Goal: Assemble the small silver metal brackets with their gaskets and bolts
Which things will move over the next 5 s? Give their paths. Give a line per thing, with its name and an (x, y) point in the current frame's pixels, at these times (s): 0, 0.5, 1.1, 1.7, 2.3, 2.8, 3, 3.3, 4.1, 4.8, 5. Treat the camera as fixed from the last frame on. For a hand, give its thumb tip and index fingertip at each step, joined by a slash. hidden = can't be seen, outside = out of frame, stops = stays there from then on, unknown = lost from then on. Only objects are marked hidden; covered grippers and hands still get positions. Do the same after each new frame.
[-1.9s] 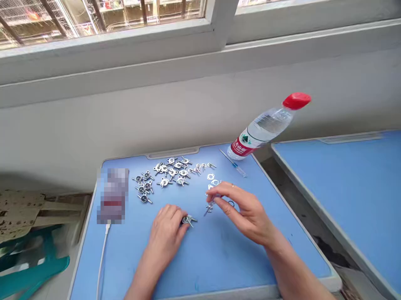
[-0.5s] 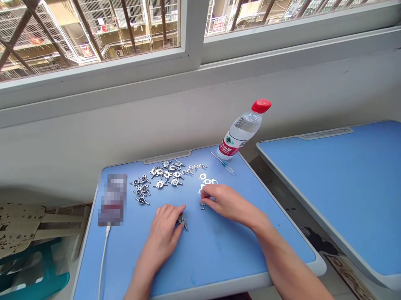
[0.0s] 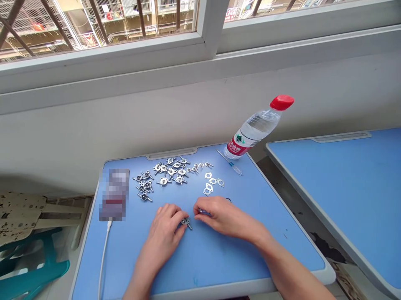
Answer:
mini purple screwdriver: (202, 212) hidden hidden hidden hidden hidden hidden hidden (199, 197) (197, 215) (197, 215)
left hand: (182, 222)/(188, 221) (180, 223)/(186, 222) (180, 224)/(186, 223) (182, 224)/(184, 227) (183, 224)/(185, 228) (182, 225)/(185, 228) (182, 224)/(185, 228) (182, 224)/(184, 229) (183, 226)/(187, 226) stops
right hand: (198, 216)/(198, 221) (197, 238)/(200, 242) (197, 231)/(201, 238) (191, 221)/(194, 226) (190, 221)/(192, 225) (196, 217)/(196, 225) (196, 219)/(197, 226) (197, 217)/(199, 227) (197, 196)/(197, 211) (195, 215)/(190, 224) (194, 214)/(191, 224)

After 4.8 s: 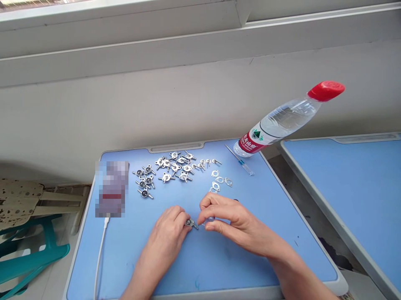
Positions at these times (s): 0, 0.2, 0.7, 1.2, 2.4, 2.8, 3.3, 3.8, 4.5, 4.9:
mini purple screwdriver: (206, 220) (205, 220) (204, 219) (198, 223) (200, 221) (198, 220) (199, 220) (196, 223) (198, 221) (203, 222)
right hand: (203, 220)/(197, 230) (203, 219)/(198, 229) (202, 219)/(199, 229) (204, 221)/(187, 225) (202, 221)/(192, 227) (206, 219)/(188, 218) (206, 219)/(191, 215) (201, 225)/(188, 221) (204, 222)/(188, 219) (206, 222)/(192, 227)

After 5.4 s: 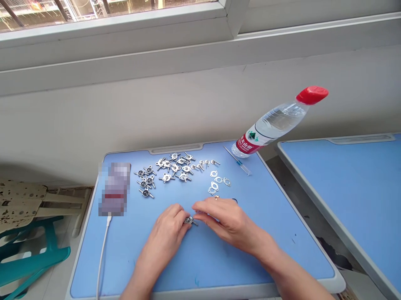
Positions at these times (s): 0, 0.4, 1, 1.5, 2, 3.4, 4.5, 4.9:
left hand: (186, 223)/(189, 224) (186, 223)/(189, 223) (186, 222)/(188, 223) (185, 220)/(189, 220) (186, 221)/(191, 222) (181, 223)/(194, 214) (183, 218)/(190, 217) (182, 218)/(190, 217)
right hand: (199, 214)/(194, 215) (203, 216)/(197, 218) (210, 214)/(189, 215) (204, 217)/(199, 221) (203, 219)/(190, 221) (207, 209)/(201, 213) (202, 218)/(196, 224) (201, 216)/(195, 223)

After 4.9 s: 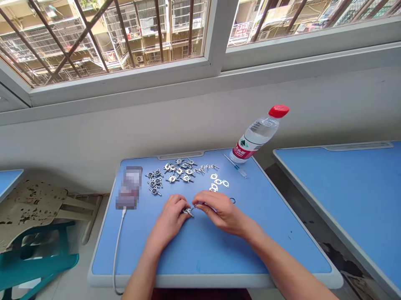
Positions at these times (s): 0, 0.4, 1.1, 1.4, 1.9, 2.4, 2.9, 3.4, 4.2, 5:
mini purple screwdriver: (196, 205) (196, 205) (191, 205) (192, 202) (195, 203) (195, 204) (194, 203) (204, 191) hidden hidden
left hand: (186, 212)/(192, 211) (186, 212)/(192, 211) (186, 211)/(188, 215) (185, 211)/(188, 214) (187, 212)/(190, 212) (188, 212)/(190, 213) (189, 212)/(190, 211) (183, 211)/(192, 203) (182, 208)/(187, 209) (185, 207)/(186, 209)
right hand: (199, 203)/(194, 209) (198, 204)/(193, 209) (192, 203)/(188, 210) (193, 200)/(190, 207) (198, 199)/(190, 203) (198, 198)/(194, 206) (198, 198)/(190, 202) (206, 191)/(200, 194) (190, 204)/(193, 212) (194, 201)/(195, 207)

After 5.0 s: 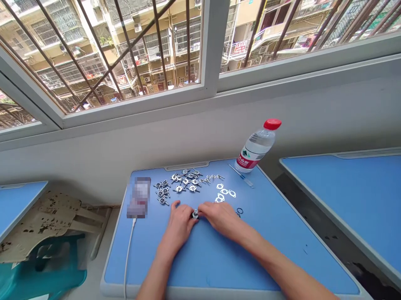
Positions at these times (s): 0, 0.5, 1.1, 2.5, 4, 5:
silver metal bracket: (195, 214) (196, 217) (194, 216) (194, 214) (186, 202) (181, 188)
left hand: (193, 217)/(195, 219) (193, 218)/(195, 221) (187, 219)/(193, 223) (188, 217)/(193, 222) (183, 205)/(185, 204) (177, 193)/(182, 193)
right hand: (202, 211)/(203, 217) (201, 210)/(202, 216) (198, 220)/(202, 228) (200, 217)/(202, 223) (203, 204)/(205, 210) (204, 204)/(206, 211)

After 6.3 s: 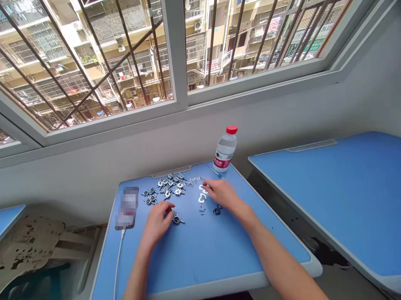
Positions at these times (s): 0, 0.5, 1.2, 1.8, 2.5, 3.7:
mini purple screwdriver: hidden (213, 182) (203, 199) (191, 219) hidden hidden
small silver lever insert: hidden (193, 180) (194, 182) (181, 217) stops
left hand: (171, 210)/(175, 209) (179, 212)/(181, 217) (179, 227)/(184, 217) (178, 223)/(182, 220) (179, 221)/(183, 218) (181, 221)/(184, 219)
right hand: (205, 186)/(204, 190) (213, 182)/(211, 185) (198, 184)/(197, 188) (186, 216)/(188, 223) (193, 208)/(195, 212) (221, 200)/(221, 205)

